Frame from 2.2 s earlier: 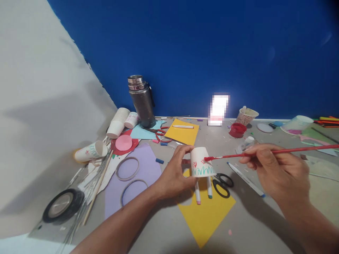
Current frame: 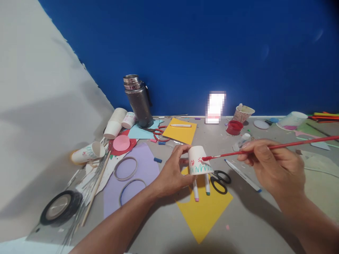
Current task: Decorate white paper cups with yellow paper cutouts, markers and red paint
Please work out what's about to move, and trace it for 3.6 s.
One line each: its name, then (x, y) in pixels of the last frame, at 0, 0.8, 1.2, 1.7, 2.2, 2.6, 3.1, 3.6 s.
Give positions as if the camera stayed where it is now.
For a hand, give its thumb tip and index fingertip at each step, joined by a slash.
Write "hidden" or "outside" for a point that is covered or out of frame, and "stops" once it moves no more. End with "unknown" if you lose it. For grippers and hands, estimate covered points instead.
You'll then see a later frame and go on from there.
long red paintbrush: (271, 147) (273, 145) (275, 144) (274, 144) (279, 142) (286, 138) stops
right hand: (254, 146)/(243, 151) (253, 145)/(243, 150) (256, 143)/(246, 148) (254, 145)/(244, 149) (262, 139)/(252, 145) (267, 134)/(256, 142) (261, 141)/(249, 147) (263, 140)/(250, 146)

